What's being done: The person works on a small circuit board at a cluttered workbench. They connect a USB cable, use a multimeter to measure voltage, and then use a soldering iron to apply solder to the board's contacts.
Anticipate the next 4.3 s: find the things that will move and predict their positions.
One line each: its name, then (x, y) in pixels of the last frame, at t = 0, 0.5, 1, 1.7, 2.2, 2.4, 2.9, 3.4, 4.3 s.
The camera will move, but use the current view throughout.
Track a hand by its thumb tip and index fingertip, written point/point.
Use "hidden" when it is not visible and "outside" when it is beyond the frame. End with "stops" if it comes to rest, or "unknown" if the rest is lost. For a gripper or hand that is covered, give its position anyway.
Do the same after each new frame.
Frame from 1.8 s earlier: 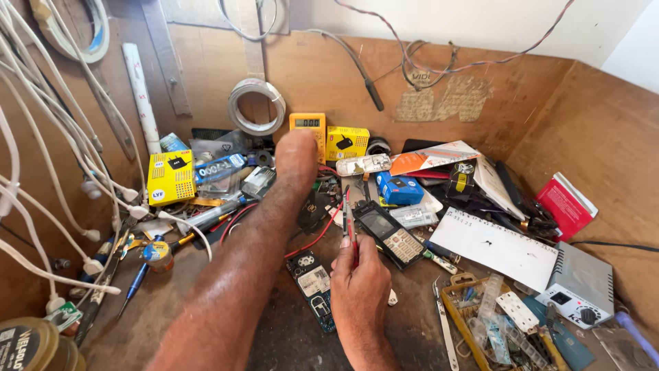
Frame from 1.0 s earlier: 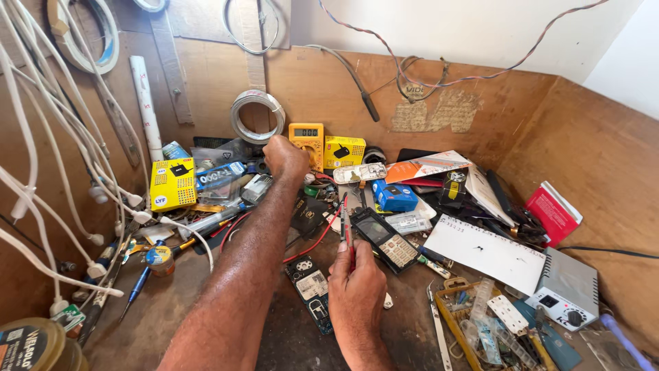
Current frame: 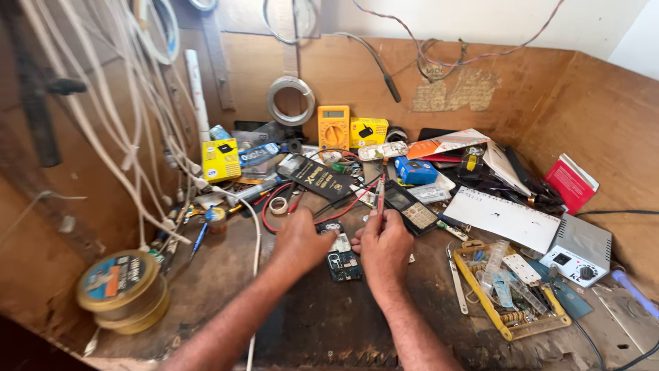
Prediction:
red multimeter probe: (381, 200) (371, 202) (338, 187) (383, 217) (388, 203) (372, 202) (368, 208) (368, 203) (376, 218)
black multimeter probe: (376, 198) (366, 202) (331, 198) (285, 208) (311, 201) (322, 236) (317, 217) (306, 212) (308, 208)
left hand: (335, 232)/(312, 221) (328, 233)/(321, 221) (328, 205)/(334, 207) (300, 222)/(299, 215) (313, 218)/(316, 212) (322, 257)/(324, 257) (317, 234)/(310, 235) (313, 225)/(311, 236) (322, 213)/(317, 210)
right hand: (373, 211)/(368, 219) (366, 214)/(363, 221) (349, 216)/(347, 211) (377, 209)/(372, 221) (383, 212)/(382, 219) (365, 215)/(372, 222) (359, 218)/(366, 231) (356, 216)/(359, 228) (360, 218)/(361, 217)

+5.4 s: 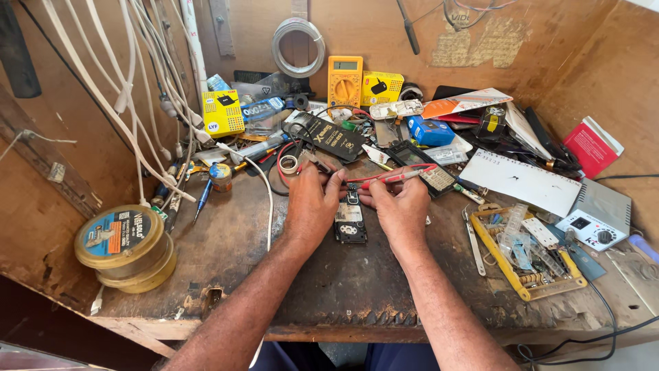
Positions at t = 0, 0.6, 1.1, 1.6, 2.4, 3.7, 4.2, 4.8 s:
small phone circuit board with display: (349, 215) (349, 215) (349, 215) (349, 215) (349, 215) (349, 215) (349, 215) (353, 200)
red multimeter probe: (391, 178) (393, 179) (392, 179) (393, 180) (393, 181) (346, 160) (289, 155) (295, 164)
black multimeter probe: (320, 167) (320, 165) (320, 167) (323, 168) (324, 167) (331, 158) (273, 142) (272, 158)
left hand: (342, 171)/(335, 174) (342, 173)/(334, 178) (342, 174)/(334, 179) (342, 173)/(336, 176) (343, 174)/(340, 181) (350, 166)/(337, 164) (299, 152)/(275, 148) (360, 217)/(331, 188)
right hand: (375, 180)/(378, 180) (376, 181)/(379, 181) (376, 181)/(377, 181) (374, 183)/(376, 183) (374, 183)/(377, 183) (353, 180)/(353, 172) (377, 172)/(375, 179) (378, 172)/(378, 179)

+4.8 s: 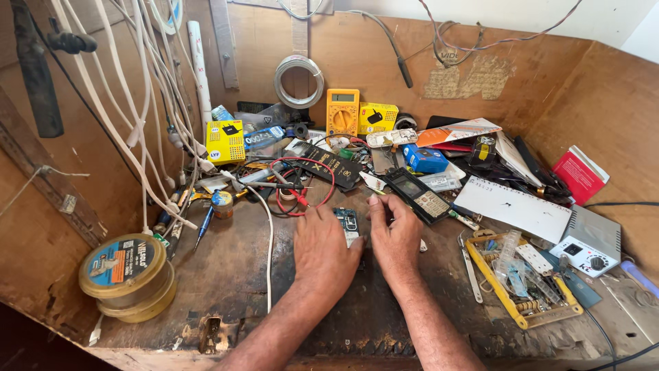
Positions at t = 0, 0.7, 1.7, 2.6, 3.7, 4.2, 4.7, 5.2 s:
small phone circuit board with display: (348, 227) (350, 222) (342, 220) (349, 221) (338, 216) (335, 214) (352, 216) (342, 217)
left hand: (356, 242)/(327, 214) (347, 236)/(335, 223) (330, 218)/(329, 195) (334, 230)/(343, 202) (318, 215)/(323, 199) (323, 226)/(323, 195) (351, 238)/(339, 203) (330, 236)/(316, 190)
right hand: (372, 198)/(373, 204) (374, 197)/(375, 202) (365, 222)/(348, 208) (343, 218)/(374, 196) (331, 232)/(349, 198) (360, 206)/(374, 190) (369, 208)/(381, 194) (365, 210)/(368, 203)

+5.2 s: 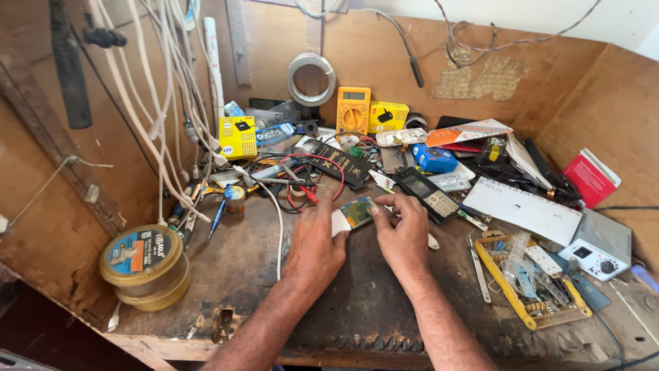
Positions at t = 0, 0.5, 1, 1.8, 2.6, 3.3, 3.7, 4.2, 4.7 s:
left hand: (341, 235)/(329, 189) (339, 238)/(333, 194) (338, 238)/(332, 190) (338, 239)/(333, 194) (340, 237)/(346, 204) (339, 238)/(347, 207) (337, 237)/(336, 188) (337, 237)/(334, 192) (340, 238)/(339, 196)
right hand: (376, 209)/(379, 202) (354, 217)/(354, 205) (352, 216)/(352, 204) (354, 215)/(355, 206) (365, 208)/(368, 206) (356, 221)/(368, 212) (360, 221)/(375, 208) (365, 219)/(373, 218) (372, 214)/(383, 210)

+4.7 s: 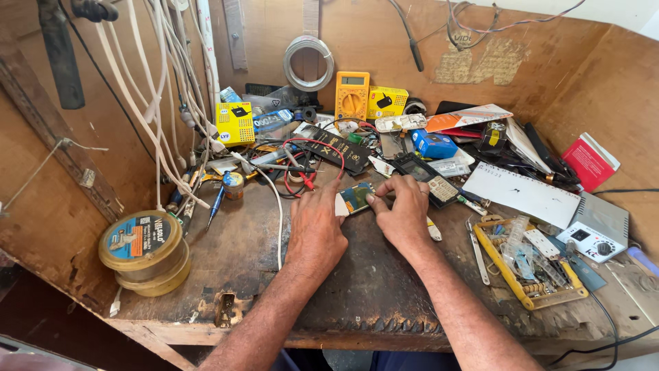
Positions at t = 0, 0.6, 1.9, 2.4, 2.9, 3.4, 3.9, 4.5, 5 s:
small phone circuit board with display: (353, 200) (357, 196) (352, 198) (351, 200) (332, 207) stops
flat white and blue pry tool: (432, 229) (432, 229) (362, 190) (365, 192) (373, 198) stops
purple-handled soldering iron: (644, 260) (644, 260) (644, 260) (644, 260) (644, 260) (647, 257) (649, 254) outside outside
left hand: (340, 222)/(337, 181) (345, 221)/(350, 194) (344, 221)/(346, 197) (343, 213)/(337, 181) (375, 218)/(368, 182) (506, 237)/(514, 193) (574, 263)/(574, 256) (589, 262)/(582, 253) (607, 263)/(598, 248)
right hand: (370, 199)/(381, 194) (375, 190)/(383, 191) (371, 193)/(377, 193) (381, 185)/(388, 190) (407, 185)/(415, 184) (581, 215)/(588, 211) (648, 267)/outside (653, 267)/outside outside

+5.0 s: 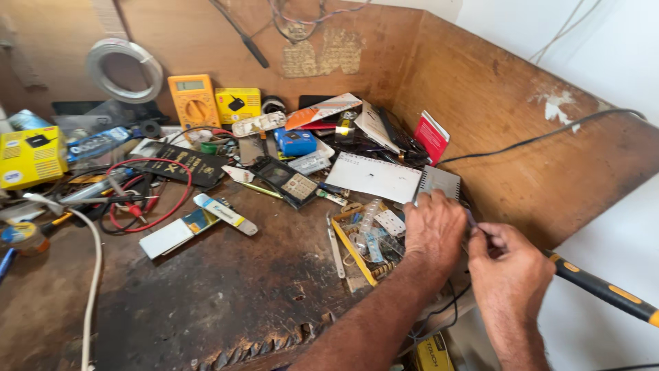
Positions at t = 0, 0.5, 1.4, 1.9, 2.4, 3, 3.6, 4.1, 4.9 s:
purple-handled soldering iron: (471, 220) (489, 191) (183, 202) (408, 215) (480, 236) (440, 234) (423, 233) stops
small dark-handled hand tool: hidden hidden hidden hidden (321, 191) (321, 191) (329, 187) (326, 193) (339, 172)
left hand: (449, 227)/(442, 214) (421, 206)/(416, 223) (229, 185)/(240, 199) (362, 201)/(373, 228) (383, 223)/(390, 236) (346, 243)/(351, 253) (268, 235)/(271, 250) (254, 249)/(256, 264) (230, 265)/(232, 275)
right hand: (477, 230)/(484, 225) (519, 222)/(526, 223) (249, 266)/(259, 254) (445, 222)/(452, 217) (495, 236)/(504, 236) (450, 220)/(460, 219) (330, 194)/(330, 185) (333, 202)/(336, 195) (355, 180)/(353, 169)

